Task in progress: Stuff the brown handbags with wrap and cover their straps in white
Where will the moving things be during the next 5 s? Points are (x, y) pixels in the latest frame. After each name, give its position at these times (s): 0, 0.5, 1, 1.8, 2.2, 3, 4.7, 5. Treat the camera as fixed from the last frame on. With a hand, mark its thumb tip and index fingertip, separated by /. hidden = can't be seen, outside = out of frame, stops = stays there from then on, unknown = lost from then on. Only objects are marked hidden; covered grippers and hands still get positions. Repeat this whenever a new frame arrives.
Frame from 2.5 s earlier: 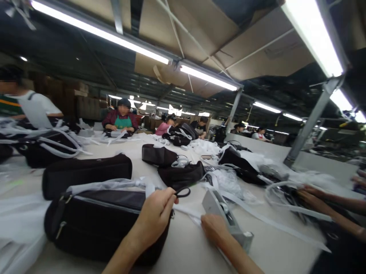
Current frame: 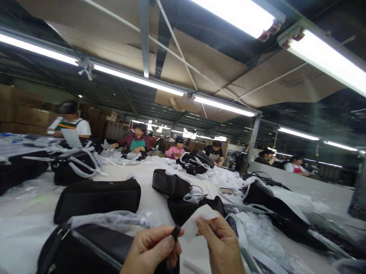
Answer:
small white foam wrap piece: (197, 221) (201, 218) (198, 220) (202, 220) (202, 220) (204, 219) (189, 225) (185, 225)
right hand: (197, 218)/(197, 218) (204, 213)/(204, 217) (200, 216)/(200, 218) (204, 215)/(204, 219) (203, 217)/(203, 217) (202, 218)/(207, 217) (196, 221)/(190, 223) (194, 222)/(187, 222)

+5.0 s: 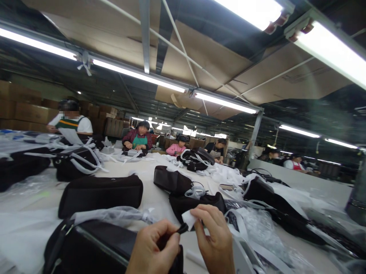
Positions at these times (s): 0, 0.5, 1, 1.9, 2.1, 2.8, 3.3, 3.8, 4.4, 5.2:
dark brown zippered handbag: (108, 251) (108, 253) (108, 253) (108, 243) (108, 247) (111, 270) (105, 264) (102, 264) outside outside
small white foam wrap piece: (189, 220) (189, 222) (186, 224) (193, 211) (196, 212) (210, 217) (197, 229) (187, 232) (187, 235) (200, 247)
left hand: (183, 235)/(180, 249) (179, 235)/(178, 249) (175, 235)/(178, 248) (183, 223)/(179, 235) unknown

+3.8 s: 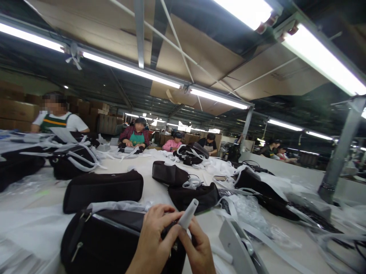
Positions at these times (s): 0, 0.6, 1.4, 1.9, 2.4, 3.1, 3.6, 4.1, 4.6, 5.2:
dark brown zippered handbag: (117, 244) (121, 252) (124, 260) (124, 263) (123, 266) (123, 266) (121, 264) (123, 260) (122, 261) (120, 262)
small white foam wrap piece: (188, 214) (188, 216) (199, 226) (201, 228) (201, 233) (211, 214) (201, 223) (198, 208) hidden hidden
left hand: (179, 225)/(185, 218) (178, 221)/(183, 227) (188, 247)/(189, 221) (189, 248)/(195, 232) (191, 244)/(196, 241) (190, 242)/(195, 238) (192, 231)/(195, 236) (187, 226)/(192, 231) (189, 227)/(193, 233) (184, 229)/(189, 231)
right hand: (180, 229)/(174, 219) (191, 237)/(188, 216) (203, 229)/(199, 228) (211, 234)/(205, 241) unknown

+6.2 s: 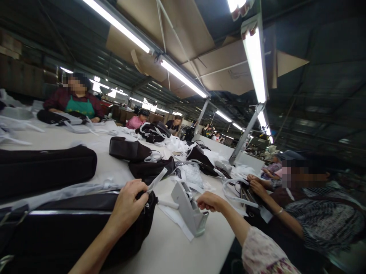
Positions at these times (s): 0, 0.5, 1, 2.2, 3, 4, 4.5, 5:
dark brown zippered handbag: (74, 232) (71, 234) (62, 243) (60, 242) (62, 241) stops
small white foam wrap piece: (157, 180) (156, 180) (159, 180) (156, 177) (163, 193) (165, 187) (166, 193) (166, 187)
piece of clear tape: (199, 205) (206, 221) hidden (154, 189) hidden hidden hidden hidden
left hand: (146, 194)/(149, 198) (146, 194)/(149, 198) (144, 197)/(149, 197) (146, 195)/(149, 200) (145, 194)/(147, 196) (148, 194)/(152, 196) (151, 198)/(157, 200) (150, 197)/(154, 200)
right hand: (194, 202)/(196, 204) (205, 219)/(210, 228) unknown

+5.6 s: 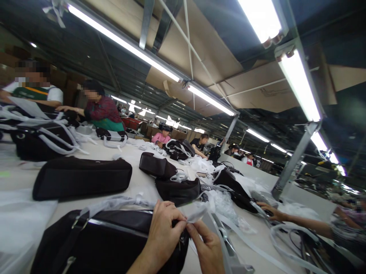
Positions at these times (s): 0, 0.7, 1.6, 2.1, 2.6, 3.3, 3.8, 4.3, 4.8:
small white foam wrap piece: (197, 213) (199, 212) (195, 206) (193, 203) (190, 206) (188, 215) (179, 200) (185, 207) (176, 199)
left hand: (182, 222)/(186, 228) (173, 220)/(180, 202) (176, 223)/(183, 229) (177, 220)/(185, 227) (173, 220)/(179, 221) (188, 215)/(188, 227) (183, 211)/(186, 217) (184, 219)/(190, 227) (180, 216)/(184, 217)
right hand: (187, 225)/(183, 225) (189, 222)/(182, 221) (185, 220)/(186, 232) (192, 219)/(181, 225) (184, 222)/(182, 222) (176, 216)/(178, 210) (182, 221)/(179, 219) (178, 222)/(172, 212) (179, 243)/(179, 209)

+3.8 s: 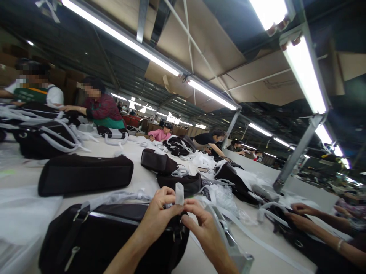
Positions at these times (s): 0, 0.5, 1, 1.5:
small white foam wrap piece: (180, 194) (185, 202) (177, 193) (188, 199)
left hand: (184, 205)/(187, 210) (184, 212)/(190, 220) (181, 210)/(184, 210) (182, 211)/(184, 217)
right hand: (183, 215)/(180, 213) (179, 215)/(172, 206) (180, 235)/(179, 203) (180, 228)/(178, 211)

